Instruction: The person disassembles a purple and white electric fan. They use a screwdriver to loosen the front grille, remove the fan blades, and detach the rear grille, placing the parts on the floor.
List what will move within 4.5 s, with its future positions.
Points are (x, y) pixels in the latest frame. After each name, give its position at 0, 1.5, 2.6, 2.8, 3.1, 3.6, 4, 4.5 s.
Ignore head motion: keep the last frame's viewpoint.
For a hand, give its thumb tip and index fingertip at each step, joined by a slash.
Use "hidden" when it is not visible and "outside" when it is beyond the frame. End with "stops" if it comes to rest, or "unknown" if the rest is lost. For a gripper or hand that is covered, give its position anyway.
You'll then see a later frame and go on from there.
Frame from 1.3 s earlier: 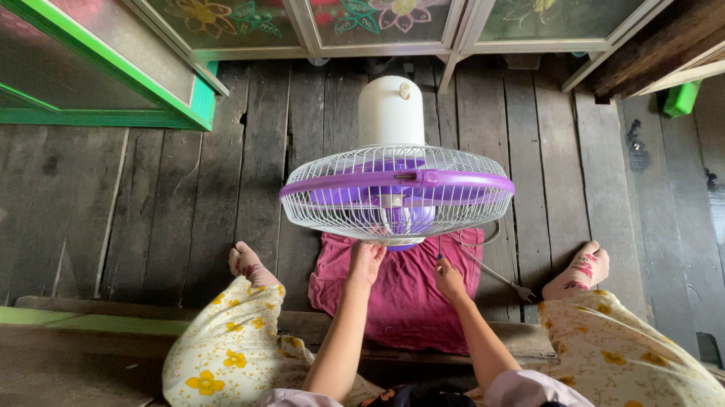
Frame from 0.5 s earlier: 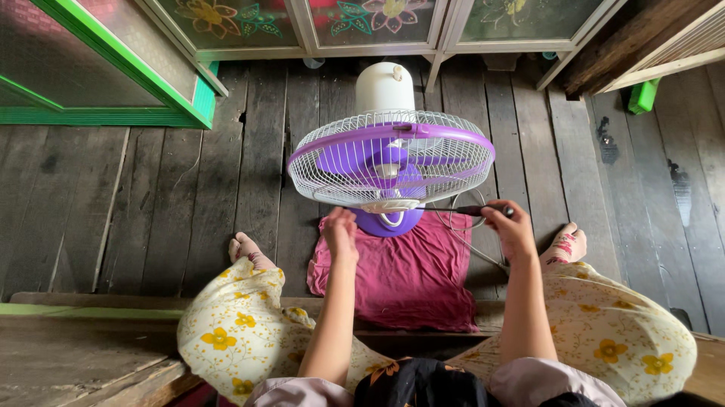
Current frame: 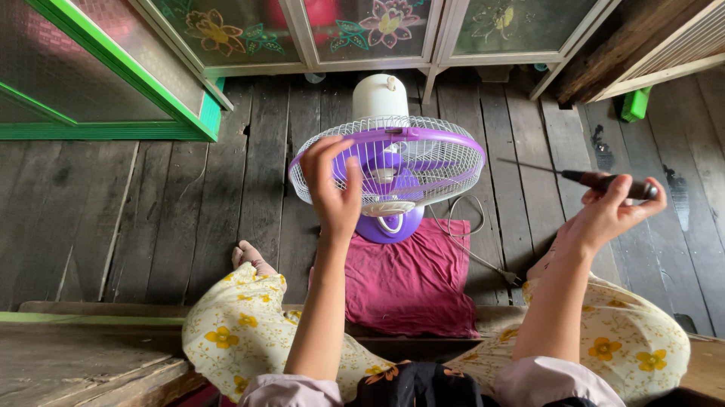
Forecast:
black-handled screwdriver: (580, 177) (490, 168) (495, 169) (493, 172) (491, 169) stops
left hand: (351, 161)/(345, 146) (408, 160)/(404, 148) (416, 165)/(412, 153) stops
right hand: (627, 177)/(646, 180) (530, 158)/(516, 171) (530, 184)/(532, 170) (528, 180)/(519, 177) (520, 188)/(522, 171) (522, 175)/(514, 168) (516, 172)/(509, 172) (511, 175)/(508, 167)

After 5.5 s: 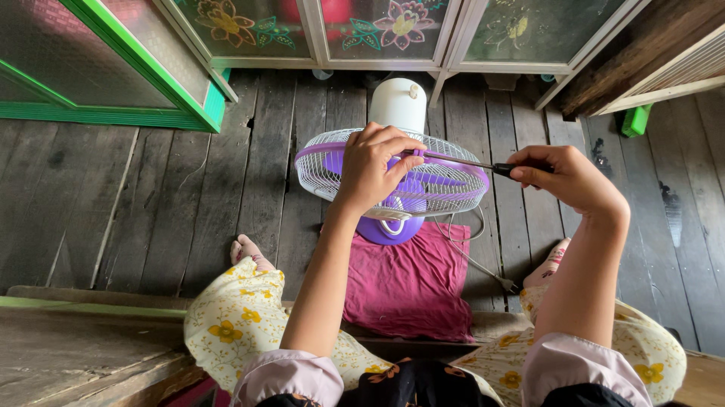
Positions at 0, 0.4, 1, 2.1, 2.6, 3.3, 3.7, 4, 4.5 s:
purple and white electric fan: (394, 164) (393, 164) (393, 163) (392, 154) (415, 137) (409, 128) (402, 150) (398, 168) (395, 172)
black-handled screwdriver: (496, 167) (495, 166) (489, 161) (484, 201) (432, 256) (426, 262) stops
left hand: (423, 163)/(421, 151) (422, 162)/(419, 150) (423, 161)/(420, 149) (412, 149)/(410, 120) (424, 146)/(427, 129) (419, 155)/(422, 135) (396, 144)/(394, 129) (392, 150)/(389, 137) (394, 150)/(389, 138)
right hand: (513, 175)/(508, 168) (508, 180)/(503, 163) (501, 175)/(511, 162) (479, 201)/(488, 202) (424, 259)/(431, 257) (437, 231)/(441, 230) (496, 165)/(497, 151) (472, 169)/(475, 155) (476, 161)/(478, 153)

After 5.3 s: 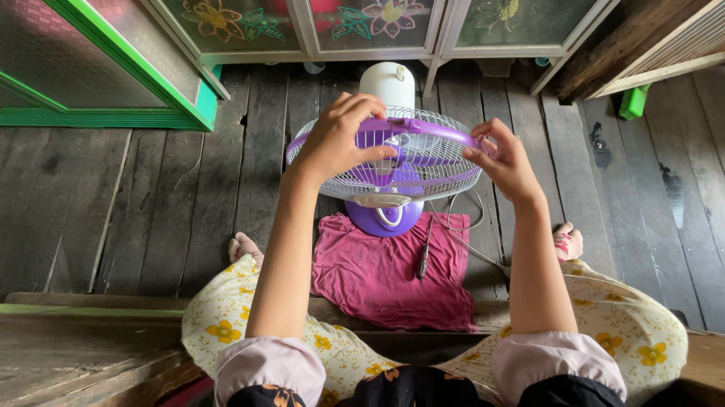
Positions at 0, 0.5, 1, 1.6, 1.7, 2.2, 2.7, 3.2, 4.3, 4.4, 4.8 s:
white wire front grille: (384, 174) (386, 175) (385, 176) (386, 178) (385, 179) (384, 177) (382, 176) (381, 179) (383, 178) (384, 179) (391, 188)
left hand: (395, 148)/(380, 122) (403, 154)/(381, 123) (406, 159)/(380, 124) (405, 138)/(388, 125) (406, 138)/(388, 126) (406, 138)/(388, 128) (408, 135)/(390, 127) (420, 132)/(408, 126) (423, 126)/(417, 120) (425, 126)/(413, 118) (390, 132)/(382, 113)
right hand: (464, 153)/(471, 141) (469, 149)/(478, 141) (466, 149)/(475, 143) (411, 161)/(424, 144) (410, 154)/(423, 144) (411, 153)/(423, 150) (413, 154)/(425, 151) (411, 153)/(421, 151) (414, 162)/(427, 160) (416, 163)/(429, 163) (420, 166)/(432, 168)

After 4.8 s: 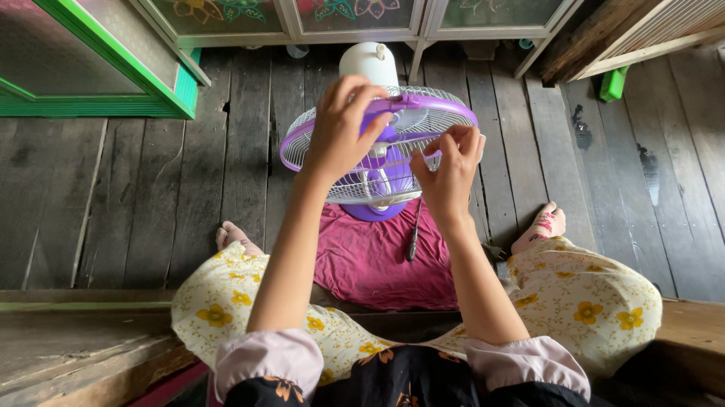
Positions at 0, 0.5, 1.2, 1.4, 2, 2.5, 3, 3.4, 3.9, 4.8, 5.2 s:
purple and white electric fan: (377, 133) (372, 131) (372, 131) (372, 131) (372, 131) (372, 131) (381, 140) (357, 146) (355, 124) (372, 119) (372, 119)
black-handled screwdriver: (415, 234) (415, 234) (415, 234) (415, 234) (415, 234) (415, 234) (415, 234) (415, 234) (415, 234) (415, 234) (444, 218)
white wire front grille: (387, 175) (397, 188) (399, 202) (396, 207) (411, 215) (425, 204) (439, 201) (442, 207) (435, 206) (367, 226) (368, 226)
left hand: (387, 118)/(379, 98) (309, 189)/(323, 199) (340, 235)/(338, 223) (344, 229)/(327, 218) (353, 234)/(344, 200) (368, 187)/(355, 175) (389, 165)/(378, 158) (388, 151)/(379, 145) (378, 154)/(373, 152) (315, 217)/(319, 217) (316, 221)/(318, 221)
right hand: (418, 152)/(430, 154) (419, 173)/(434, 173) (441, 233)/(456, 227) (441, 212)/(452, 210) (482, 208)/(481, 209) (494, 201)/(490, 205) (506, 204)/(502, 207) (507, 213)/(503, 214) (500, 211)/(496, 213) (417, 243)/(413, 231) (445, 230)/(443, 222)

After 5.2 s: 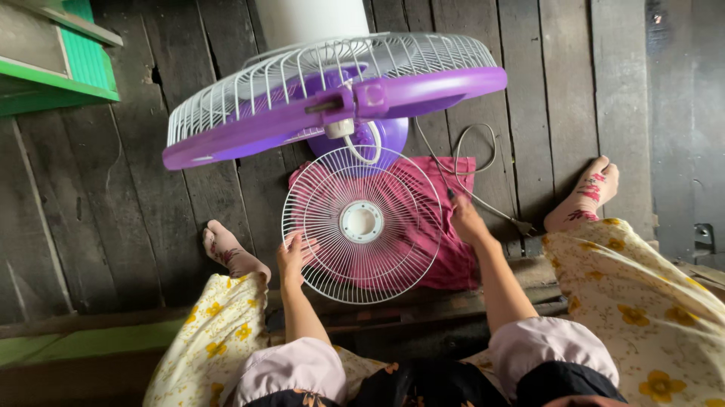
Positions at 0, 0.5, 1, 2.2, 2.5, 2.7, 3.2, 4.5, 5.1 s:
black-handled screwdriver: (452, 197) (416, 218) (414, 224) (407, 219) (406, 220) (410, 218) (411, 221) (402, 227) (401, 227)
left hand: (298, 234)/(302, 231) (315, 231)/(320, 226) (314, 237)/(319, 230) (314, 237)/(318, 229) (315, 236)/(319, 228) (315, 235)/(318, 226) (316, 231)/(320, 222) (308, 232)/(308, 219) (306, 232)/(309, 222)
right hand: (454, 212)/(451, 202) (432, 230)/(439, 223) (418, 234)/(427, 232) (414, 223)/(427, 223) (415, 231)/(417, 219) (417, 231)/(425, 219) (418, 235)/(422, 227) (409, 242)/(415, 230) (411, 246)/(416, 232)

